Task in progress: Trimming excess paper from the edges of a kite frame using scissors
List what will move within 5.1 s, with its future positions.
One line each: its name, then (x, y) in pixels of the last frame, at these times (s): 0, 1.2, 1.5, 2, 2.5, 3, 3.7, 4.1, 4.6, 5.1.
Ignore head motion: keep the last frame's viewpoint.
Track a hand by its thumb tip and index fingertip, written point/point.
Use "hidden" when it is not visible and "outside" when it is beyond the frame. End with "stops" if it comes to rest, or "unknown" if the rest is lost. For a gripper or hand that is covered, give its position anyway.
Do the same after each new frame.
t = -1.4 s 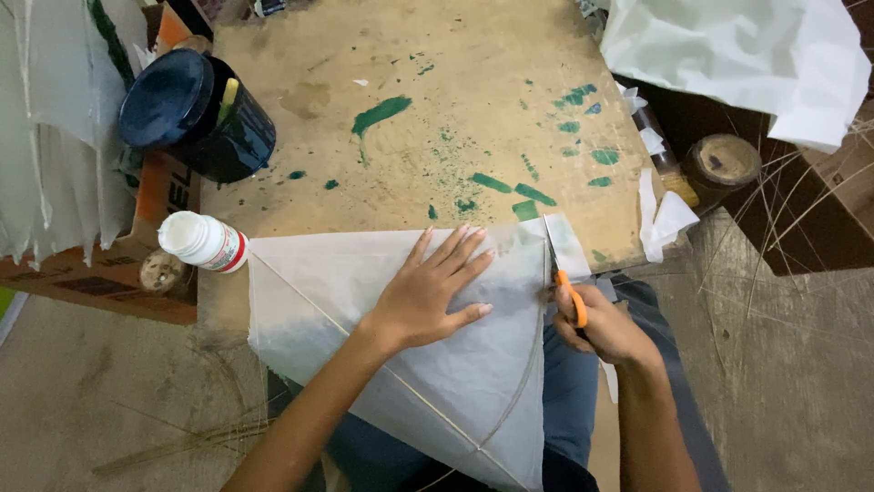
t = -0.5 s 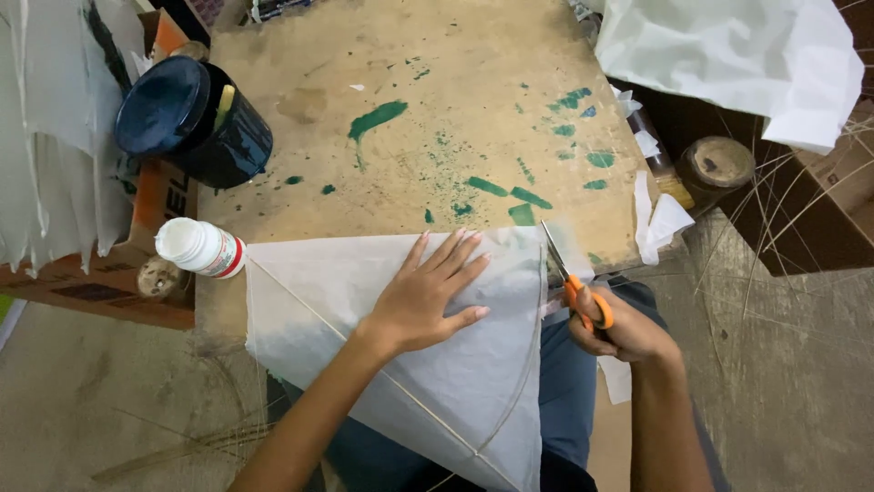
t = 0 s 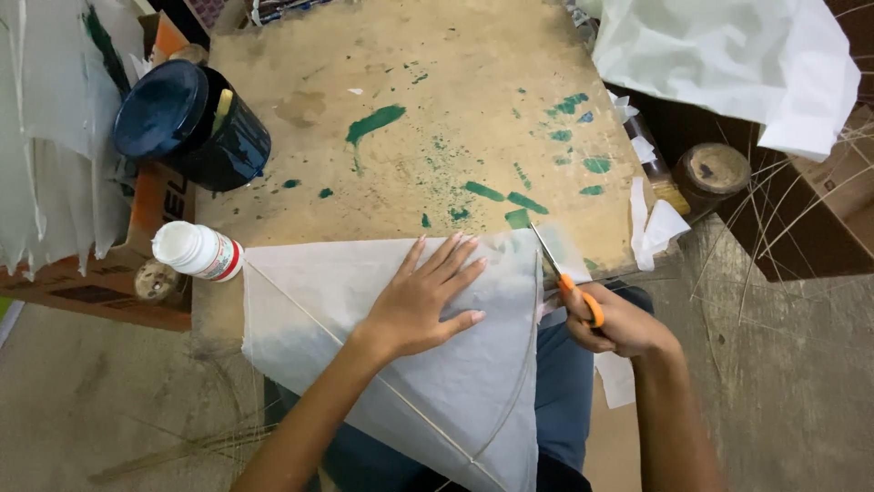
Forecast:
orange-handled scissors: (567, 284) (585, 288) (596, 301) (593, 302) (588, 305) (604, 308) (596, 313) (590, 326) (593, 332) (584, 317)
white paper kite with bamboo frame: (410, 342) (410, 339) (409, 327) (401, 306) (396, 305) (415, 263) (426, 229) (423, 231) (419, 235) (413, 231)
left hand: (483, 317)/(487, 264) (486, 310)/(494, 259) (491, 300)/(506, 251) (498, 279)/(533, 243) (456, 278)/(426, 229) (476, 229)/(467, 185) (488, 224)/(492, 176) (494, 235)/(482, 190) (504, 225)/(498, 181) (488, 224)/(484, 181)
right hand: (562, 280)/(576, 329) (594, 284)/(610, 355) (598, 304)/(602, 360) (586, 312)/(584, 353) (581, 320)/(569, 349) (587, 331)/(567, 332) (583, 340)/(540, 312) (557, 358)/(545, 367) (580, 357)/(538, 338) (586, 329)/(526, 327)

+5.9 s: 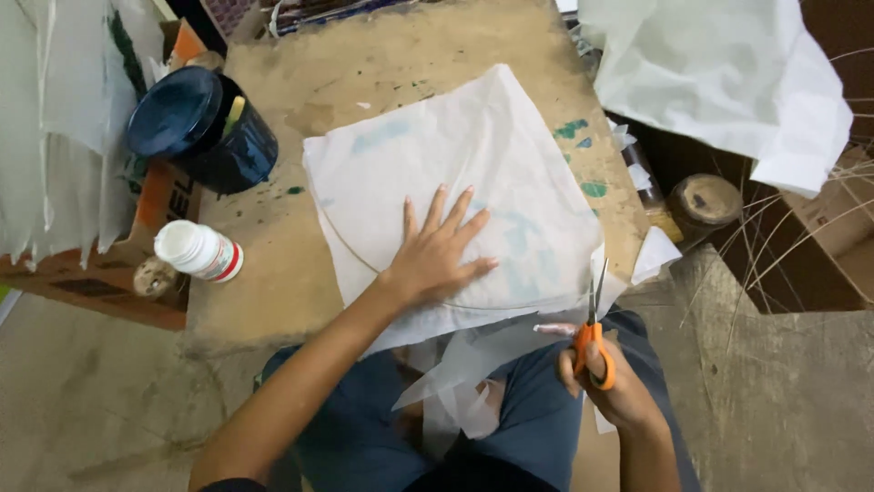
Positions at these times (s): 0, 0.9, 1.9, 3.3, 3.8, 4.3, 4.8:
orange-handled scissors: (593, 329) (606, 357) (578, 384) (576, 380) (568, 365) stops
white paper kite with bamboo frame: (444, 216) (459, 191) (450, 199) stops
left hand: (496, 262)/(488, 213) (490, 242)/(491, 193) (460, 261)/(470, 207) (520, 279)/(520, 236) stops
right hand: (586, 337)/(537, 325) (596, 367)/(550, 367) (583, 406)/(531, 398) (574, 405)/(537, 403) (570, 381)/(528, 387) (559, 384)/(529, 392) (561, 383)/(530, 395)

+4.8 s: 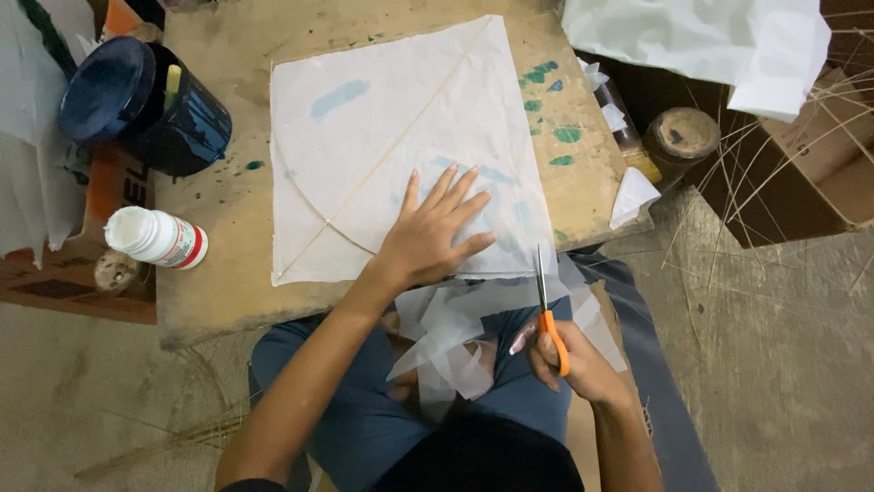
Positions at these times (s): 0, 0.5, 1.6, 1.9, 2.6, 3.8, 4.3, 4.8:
orange-handled scissors: (546, 316) (547, 315) (544, 307) (543, 307) (543, 301) (540, 288) (540, 289) (542, 296)
right hand: (542, 335)/(513, 351) (541, 330)/(518, 353) (539, 319)/(513, 337) (533, 323)/(514, 341) (537, 312)/(509, 335) (534, 296)/(508, 327) (534, 301)/(511, 327) (536, 308)/(507, 334)

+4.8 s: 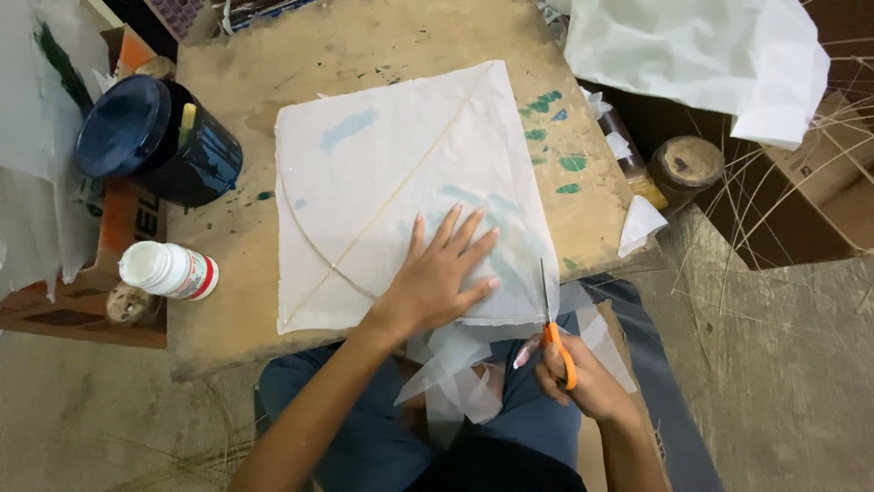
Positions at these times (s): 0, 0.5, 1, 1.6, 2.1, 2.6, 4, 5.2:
orange-handled scissors: (552, 327) (551, 329) (549, 323) (549, 322) (548, 322) (548, 321) (549, 314) (548, 305)
right hand: (547, 339)/(518, 365) (544, 344)/(525, 368) (539, 335)/(559, 382) (543, 336)/(525, 369) (537, 334)/(546, 377) (535, 335)/(555, 377) (539, 324)/(558, 379) (538, 316)/(558, 367)

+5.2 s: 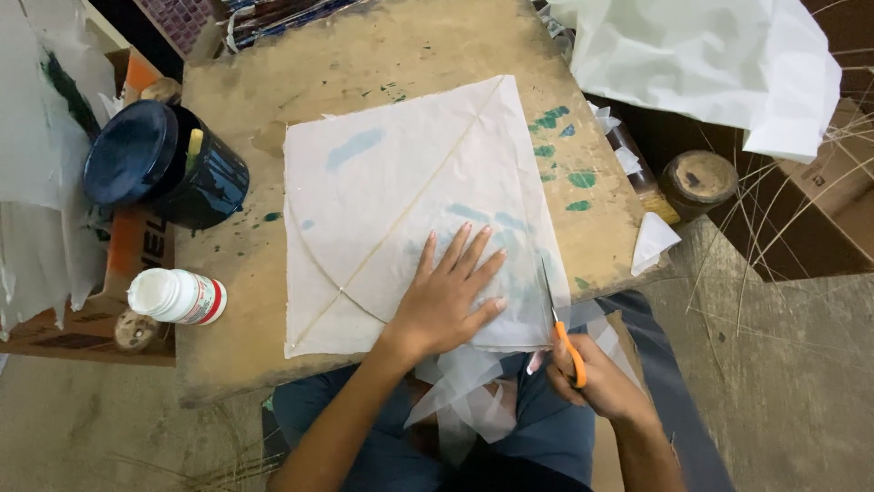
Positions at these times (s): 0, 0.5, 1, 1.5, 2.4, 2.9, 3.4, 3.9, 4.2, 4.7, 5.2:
orange-handled scissors: (560, 325) (561, 327) (557, 324) (558, 321) (557, 317) (554, 312) (554, 308) (554, 302) (555, 305) (556, 301) (578, 357)
right hand: (550, 337)/(572, 389) (552, 340)/(582, 396) (546, 340)/(536, 377) (548, 337)/(537, 374) (544, 330)/(564, 378) (545, 326)/(570, 377) (540, 319)/(552, 361) (545, 312)/(549, 350) (544, 318)/(552, 354) (545, 313)/(552, 350) (578, 370)/(542, 403)

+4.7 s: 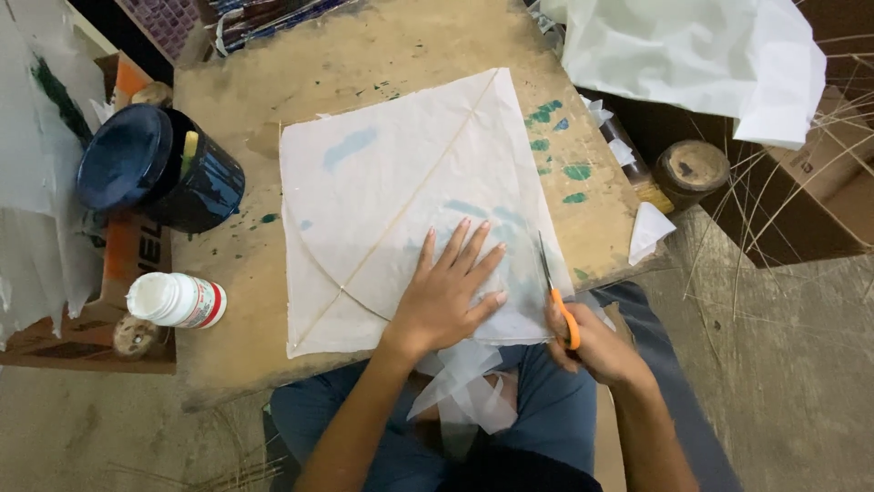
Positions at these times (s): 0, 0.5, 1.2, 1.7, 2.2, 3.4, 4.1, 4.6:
orange-handled scissors: (556, 292) (580, 347) (573, 374) (566, 379) (559, 378) (539, 356) (535, 352) (534, 349)
white paper kite with bamboo frame: (414, 216) (407, 224) (418, 246) (418, 247) (419, 256) (418, 247) stops
left hand: (505, 295)/(505, 249) (500, 302)/(504, 251) (498, 325)/(501, 272) (502, 329)/(507, 275) (495, 341)/(503, 292) (501, 353)/(504, 272) (502, 337)/(502, 272) (502, 337)/(502, 271)
right hand: (546, 305)/(553, 341) (580, 359)/(546, 394) (575, 396)/(544, 412) (569, 398)/(531, 418) (559, 397)/(522, 414) (532, 363)/(503, 395) (525, 362)/(491, 384) (525, 360)/(494, 390)

